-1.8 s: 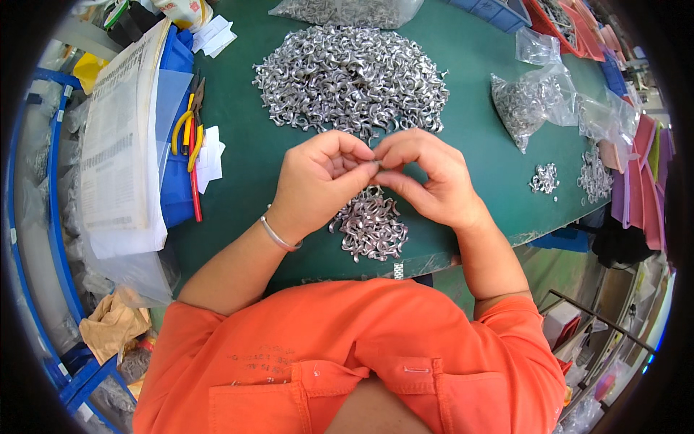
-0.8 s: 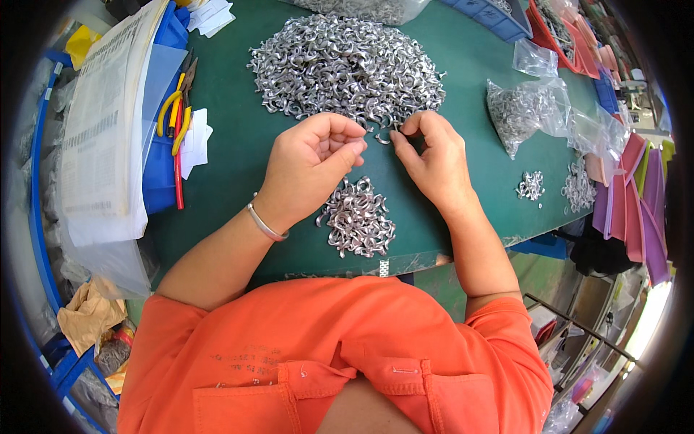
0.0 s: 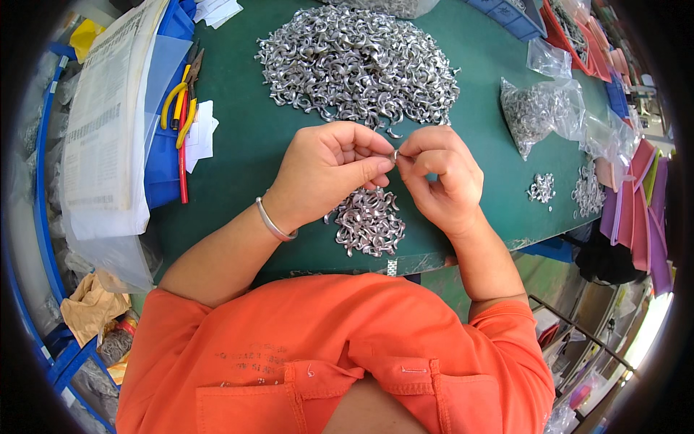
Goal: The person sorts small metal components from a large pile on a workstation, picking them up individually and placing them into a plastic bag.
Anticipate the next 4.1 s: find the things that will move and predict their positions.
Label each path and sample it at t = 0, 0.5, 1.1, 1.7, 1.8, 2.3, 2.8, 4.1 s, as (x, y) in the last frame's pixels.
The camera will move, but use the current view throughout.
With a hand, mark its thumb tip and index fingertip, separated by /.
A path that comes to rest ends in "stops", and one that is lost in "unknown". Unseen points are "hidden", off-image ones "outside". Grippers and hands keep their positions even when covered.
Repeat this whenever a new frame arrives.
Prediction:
handful of silver metal parts: (368, 221) (368, 221) (368, 221) (362, 220) (361, 217) (350, 196) hidden hidden
left hand: (386, 164)/(388, 148) (368, 178)/(376, 175) (379, 170)/(383, 147) (357, 160)/(353, 143) (360, 194)/(349, 164) (335, 164)/(328, 143) (340, 166)/(341, 154) (269, 123)/(271, 106)
right hand: (398, 154)/(416, 165) (424, 141)/(432, 141) (415, 150)/(428, 155) (380, 260)/(374, 190) (363, 263)/(352, 193) (341, 197)/(341, 180) unknown

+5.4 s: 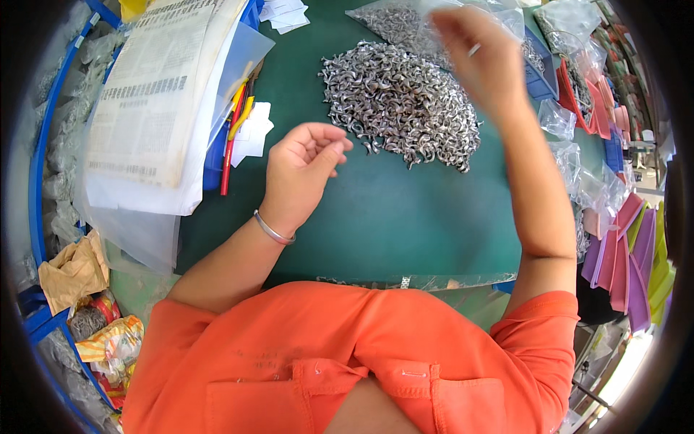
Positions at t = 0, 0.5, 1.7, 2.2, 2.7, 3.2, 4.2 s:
curved silver metal part: hidden hidden (409, 239) (421, 247) (390, 244) stops
curved silver metal part: hidden hidden hidden hidden (396, 213) (406, 225) (586, 162)
curved silver metal part: hidden hidden hidden (387, 192) (387, 192) (386, 194) (388, 212)
left hand: (341, 149)/(343, 138) (343, 137)/(336, 94) (388, 228)/(386, 223) (387, 236)/(388, 228) (360, 232)/(369, 230) (379, 199)/(378, 187) (373, 208)/(377, 204)
right hand: (437, 28)/(434, 18) (384, 219)/(373, 204) (395, 236)/(402, 231) (401, 225)/(394, 211) (402, 222)/(410, 217) (407, 240)/(416, 237) (585, 166)/(589, 164)

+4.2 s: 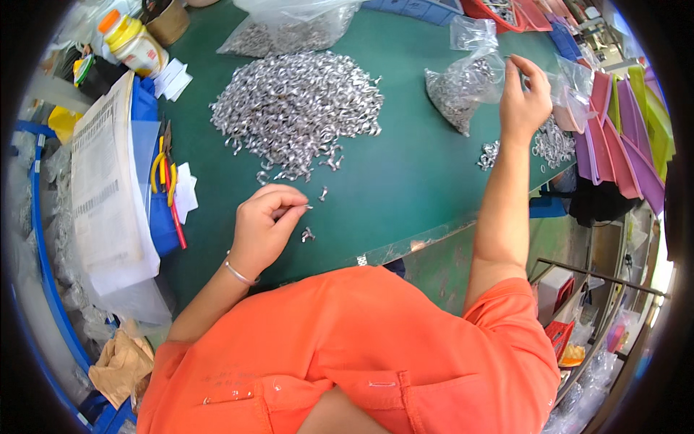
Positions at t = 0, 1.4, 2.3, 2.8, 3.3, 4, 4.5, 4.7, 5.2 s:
curved silver metal part: (308, 206) (309, 227) hidden hidden hidden hidden hidden hidden hidden
curved silver metal part: (323, 193) (323, 193) (326, 210) (330, 211) (315, 223) stops
curved silver metal part: hidden hidden (295, 190) (286, 188) (292, 193) (322, 196) (320, 213) stops
left hand: (300, 207)/(302, 202) (307, 227)/(308, 217) (285, 192)/(286, 185) (322, 214)/(323, 205) (289, 202)/(289, 188) (310, 204)/(310, 193) (315, 213)/(315, 205) (310, 212)/(311, 204) (315, 220)/(312, 199)
right hand: (508, 62)/(512, 58) (321, 236)/(326, 234) (334, 210)/(332, 203) (337, 224)/(333, 221) (328, 227)/(326, 224) (324, 201)/(329, 190) (327, 213)/(335, 209) (325, 219)/(330, 214) (327, 221)/(327, 214)

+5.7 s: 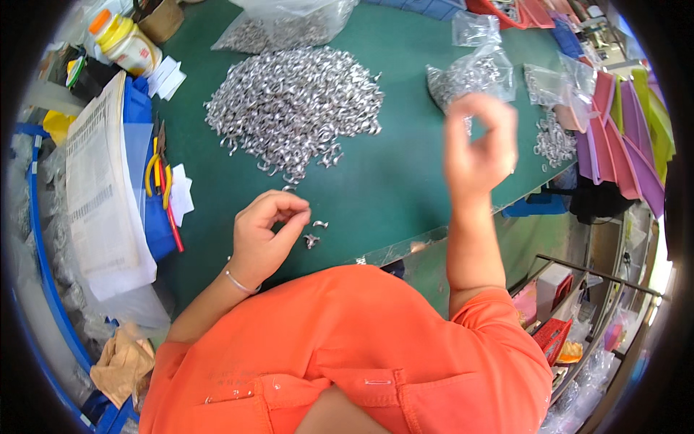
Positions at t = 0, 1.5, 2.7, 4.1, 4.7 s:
left hand: (301, 214)/(301, 207) (321, 212)/(321, 204) (314, 214)/(312, 198) (313, 213)/(306, 198) (315, 210)/(315, 205)
right hand: (452, 106)/(458, 103) (332, 212)/(343, 185) (329, 213)/(339, 211) (329, 209)/(331, 209) (329, 209)/(333, 203)

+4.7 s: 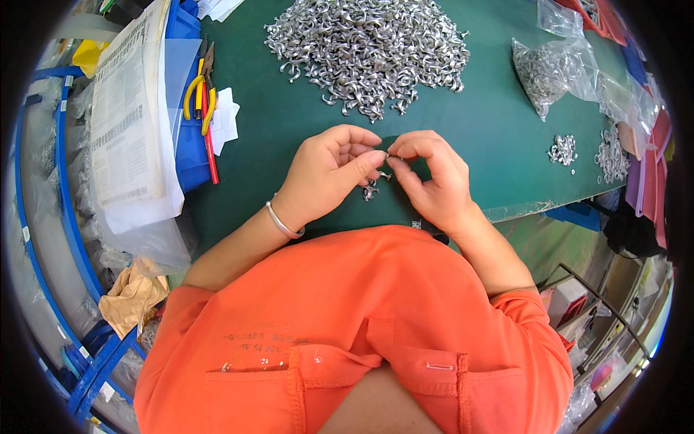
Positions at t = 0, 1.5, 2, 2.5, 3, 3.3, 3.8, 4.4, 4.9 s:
curved silver metal part: (389, 157) (385, 175) hidden hidden hidden hidden hidden hidden hidden
curved silver metal part: hidden (401, 131) (400, 140) (396, 160) hidden hidden hidden hidden hidden
curved silver metal part: hidden hidden hidden (405, 136) (405, 136) (405, 136) (392, 153) (378, 150) hidden
curved silver metal part: hidden hidden hidden hidden hidden (387, 121) (387, 121) (398, 131) (400, 149)
left hand: (377, 159)/(378, 153) (368, 177)/(374, 177) (386, 155)/(385, 140) (388, 167)/(390, 151) (375, 155)/(380, 144) (360, 135)/(362, 126) (379, 152)/(388, 147) (376, 158)/(370, 128) (379, 168)/(379, 152)
right hand: (394, 160)/(402, 154) (410, 141)/(418, 137) (412, 149)/(422, 150) (401, 173)/(411, 174) (568, 84)/(573, 89) (505, 93)/(506, 86) (400, 159)/(408, 161) (401, 135)/(403, 126) (408, 149)/(407, 141)

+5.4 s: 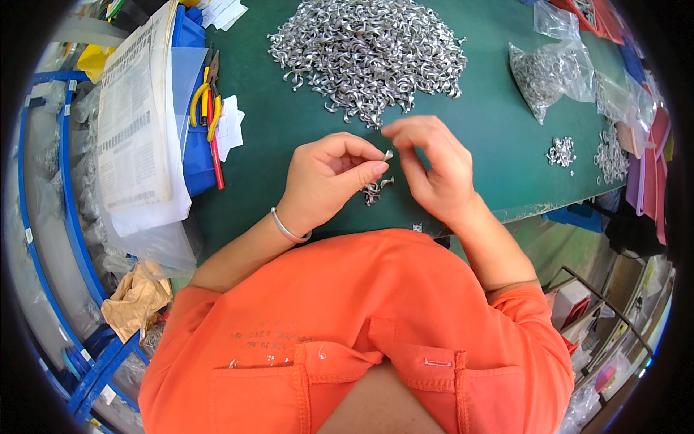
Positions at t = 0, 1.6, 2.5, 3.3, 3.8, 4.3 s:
curved silver metal part: hidden hidden (422, 139) (592, 92) hidden hidden
right hand: (402, 147)/(397, 139) (446, 127)/(450, 116) (431, 146)/(435, 141) (583, 91)/(605, 104) (416, 135)/(423, 131) (437, 139)/(434, 127)

